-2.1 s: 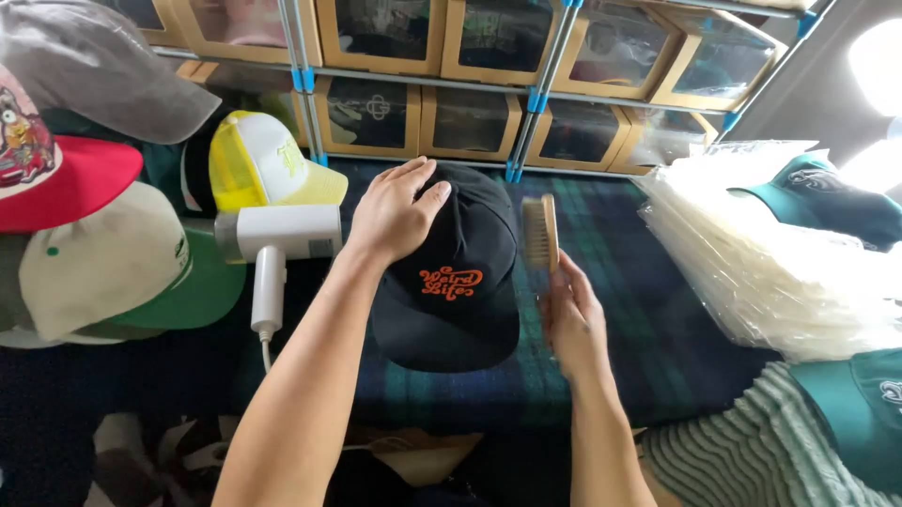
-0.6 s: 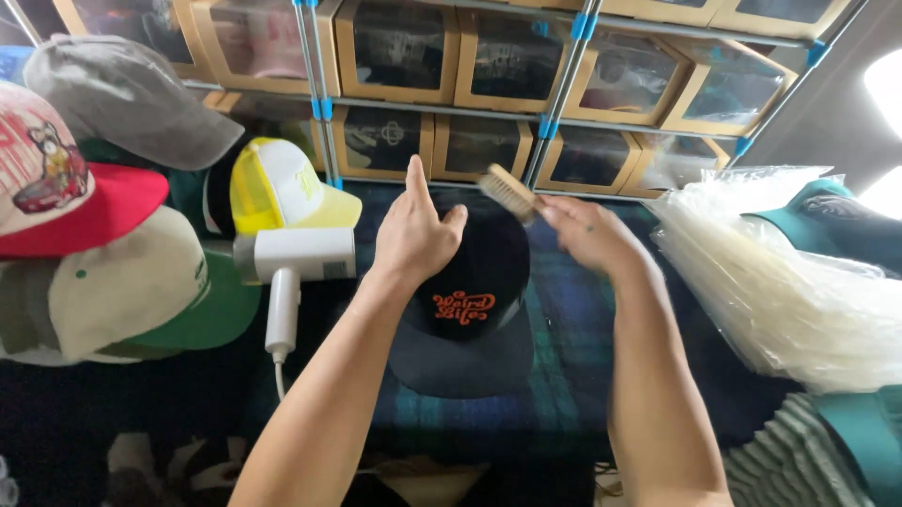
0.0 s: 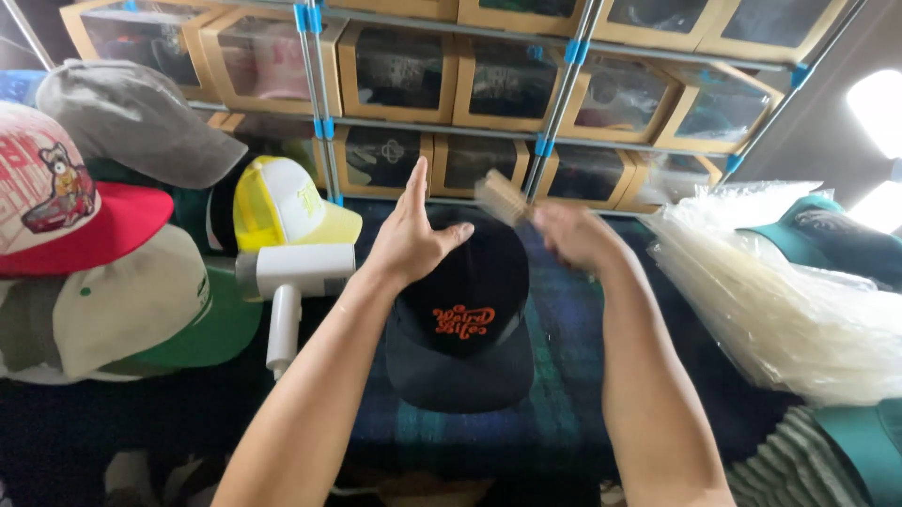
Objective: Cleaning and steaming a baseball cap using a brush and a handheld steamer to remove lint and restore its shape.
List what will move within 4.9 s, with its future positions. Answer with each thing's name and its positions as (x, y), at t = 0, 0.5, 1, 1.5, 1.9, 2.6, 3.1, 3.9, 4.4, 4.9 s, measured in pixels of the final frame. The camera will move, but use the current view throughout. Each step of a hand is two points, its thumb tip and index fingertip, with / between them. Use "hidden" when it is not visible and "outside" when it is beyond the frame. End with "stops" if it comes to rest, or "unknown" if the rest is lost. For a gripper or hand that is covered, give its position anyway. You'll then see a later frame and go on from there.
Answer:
wooden bristle brush: (513, 206) (495, 180) (507, 182) (510, 210) (510, 222) (553, 281) (525, 226) (536, 245) (546, 284) (563, 281)
left hand: (470, 226)/(421, 156) (468, 226)/(431, 187) (453, 217)/(447, 205) stops
right hand: (540, 219)/(532, 222) (524, 193)/(514, 183) (531, 200)/(523, 192) (536, 225)/(527, 219) (542, 249)/(531, 226) (566, 312)/(556, 288) (549, 242)/(545, 229) (555, 279)/(552, 254) (559, 298)/(551, 285) (576, 314)/(581, 294)

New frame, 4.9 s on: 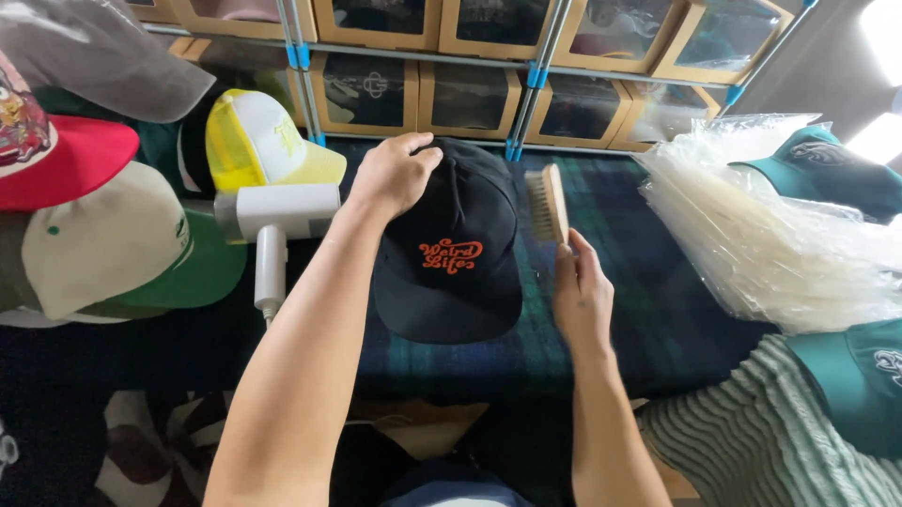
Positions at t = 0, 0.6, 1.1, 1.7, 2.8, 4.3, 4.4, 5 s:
wooden bristle brush: (552, 218) (483, 317) (442, 337) (513, 285) (583, 250) (523, 172) (523, 224) (387, 47)
left hand: (434, 151)/(431, 138) (432, 148)/(430, 136) (435, 150)/(431, 139) (435, 152)/(430, 139) (434, 150)/(431, 138) (439, 151)/(432, 136) (439, 151)/(433, 135) (399, 88)/(409, 79)
right hand: (565, 250)/(570, 231) (512, 335)/(507, 311) (476, 353)/(470, 330) (537, 299)/(538, 279) (603, 278)/(602, 268) (541, 194)/(526, 186) (533, 235)/(527, 227) (463, 168)/(485, 121)

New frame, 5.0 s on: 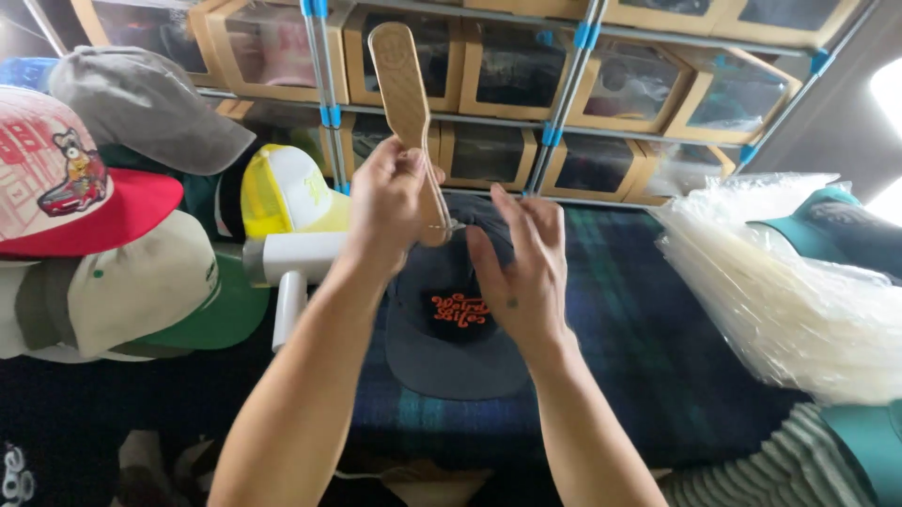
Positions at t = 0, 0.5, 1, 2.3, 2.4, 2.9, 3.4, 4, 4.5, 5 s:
wooden bristle brush: (409, 120) (437, 187) hidden (408, 217) (419, 176) (382, 241) (371, 288) (430, 225) (475, 186) (442, 190)
left hand: (418, 156)/(428, 147) (422, 180)/(414, 189) (410, 229)/(392, 239) (407, 213)/(395, 236) (407, 165)/(391, 186) (364, 258)/(361, 259) (363, 306)/(367, 296) (390, 257)/(401, 220) (454, 177)/(455, 186) (412, 211)/(419, 190)
right hand: (475, 232)/(498, 190) (431, 278)/(436, 250) (430, 274)/(435, 248) (470, 239)/(472, 234) (476, 225)/(477, 212) (472, 222)/(481, 199) (470, 223)/(481, 202) (474, 219)/(482, 203) (489, 223)/(504, 218) (481, 212)/(487, 190)

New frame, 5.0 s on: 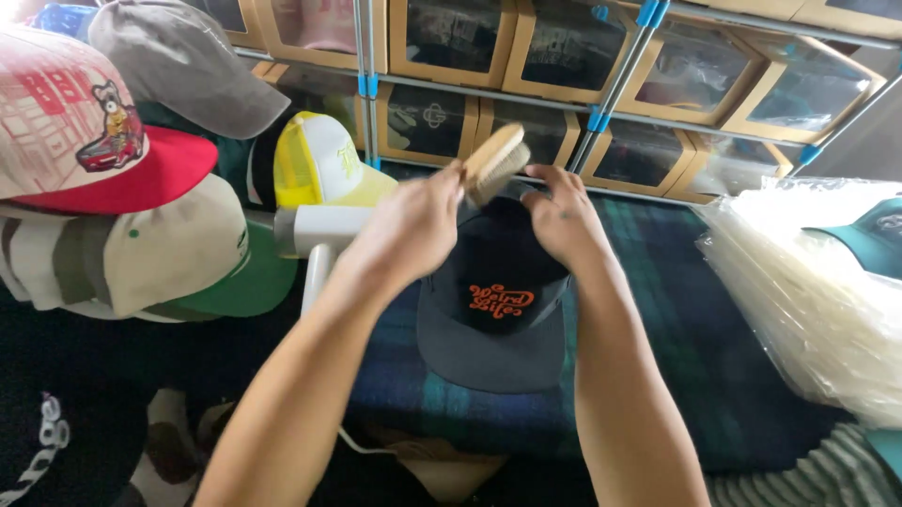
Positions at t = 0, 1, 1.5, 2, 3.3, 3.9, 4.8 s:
wooden bristle brush: (486, 169) (444, 235) (448, 366) (391, 308) (404, 281) (425, 208) (570, 169)
left hand: (454, 189)/(461, 168) (428, 287)/(428, 245) (403, 404)/(425, 375) (353, 341)/(361, 310) (396, 307)/(398, 294) (409, 232)/(413, 245) (481, 258)/(472, 219)
right hand: (523, 195)/(530, 172) (528, 196)/(520, 186) (525, 194)/(513, 180) (526, 192)/(516, 183) (526, 190)/(516, 183) (524, 195)/(514, 186) (574, 211)/(595, 185)

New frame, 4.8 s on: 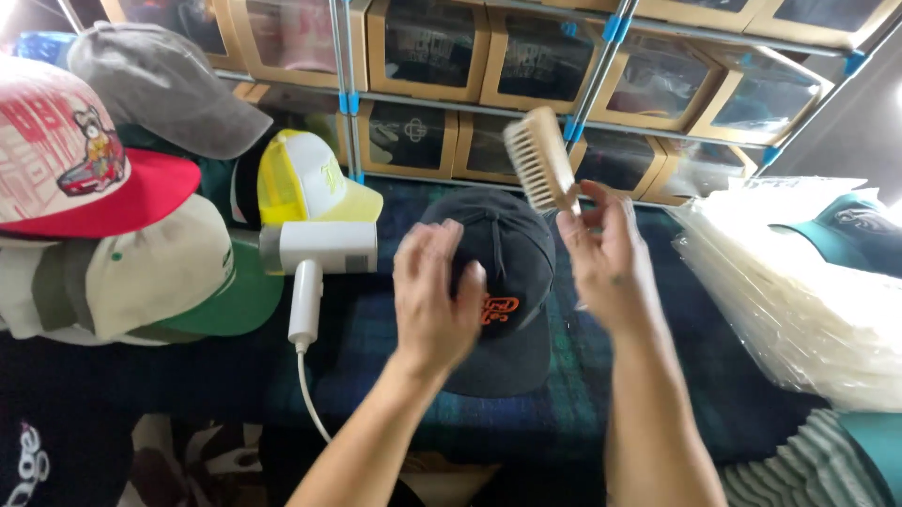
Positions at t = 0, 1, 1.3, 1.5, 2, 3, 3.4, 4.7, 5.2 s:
wooden bristle brush: (550, 176) (518, 192) (510, 196) (562, 242) (575, 262) (556, 280) (519, 220) (563, 258) (613, 282)
left hand: (470, 264)/(459, 226) (452, 190)/(461, 194) (478, 192)/(475, 194) (470, 188)/(478, 183) (480, 191)/(484, 185) (478, 188)/(480, 180) (500, 257)/(486, 224) (490, 268)/(472, 222) (399, 300)/(404, 285)
right hand: (556, 215)/(574, 190) (562, 272)/(556, 271) (541, 219)/(535, 204) (575, 266)/(567, 262) (582, 304)/(586, 279) (560, 278)/(549, 282) (555, 248)/(545, 218) (574, 291)/(560, 276) (617, 319)/(623, 303)

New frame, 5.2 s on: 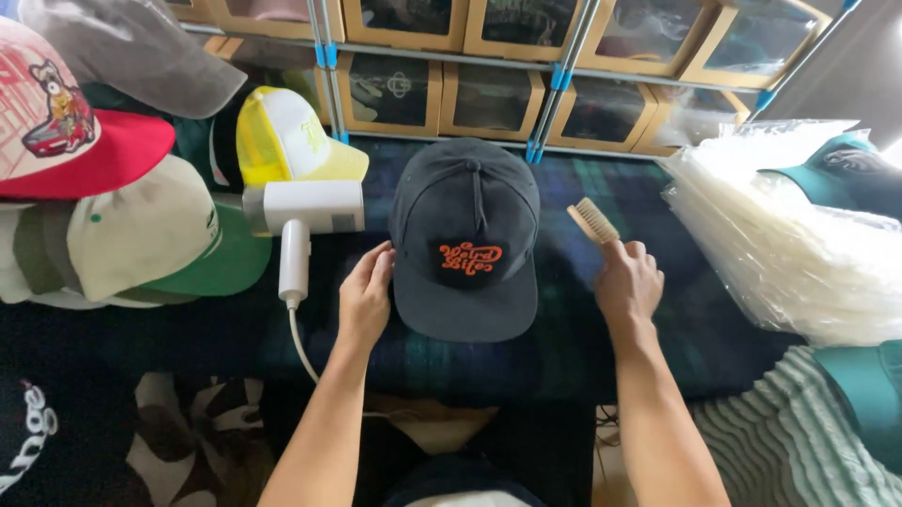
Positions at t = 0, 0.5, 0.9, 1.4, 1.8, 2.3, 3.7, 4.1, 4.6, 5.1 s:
black baseball cap with orange lettering: (467, 241) (468, 238) (463, 240) (465, 153) (465, 156) (485, 171) (470, 251) (466, 253) (475, 259) (471, 269)
wooden bristle brush: (600, 232) (597, 260) (597, 260) (597, 260) (597, 260) (597, 260) (619, 223) (484, 229) (486, 158) (476, 188)
left hand: (386, 254)/(390, 241) (384, 243)/(392, 226) (403, 222)/(393, 225) (412, 138)/(407, 148) (409, 165)/(409, 157) (387, 189)/(407, 188) (402, 257)/(400, 245) (428, 275)/(419, 257) (445, 293)/(431, 261) (446, 296)/(433, 266)
right hand: (604, 268)/(610, 252) (528, 220)/(517, 216) (537, 213)/(508, 212) (525, 133)/(531, 127) (522, 156)/(515, 166) (559, 173)/(556, 160) (628, 254)/(647, 218) (506, 263)/(510, 249) (504, 192)/(516, 171) (495, 221)/(514, 226)

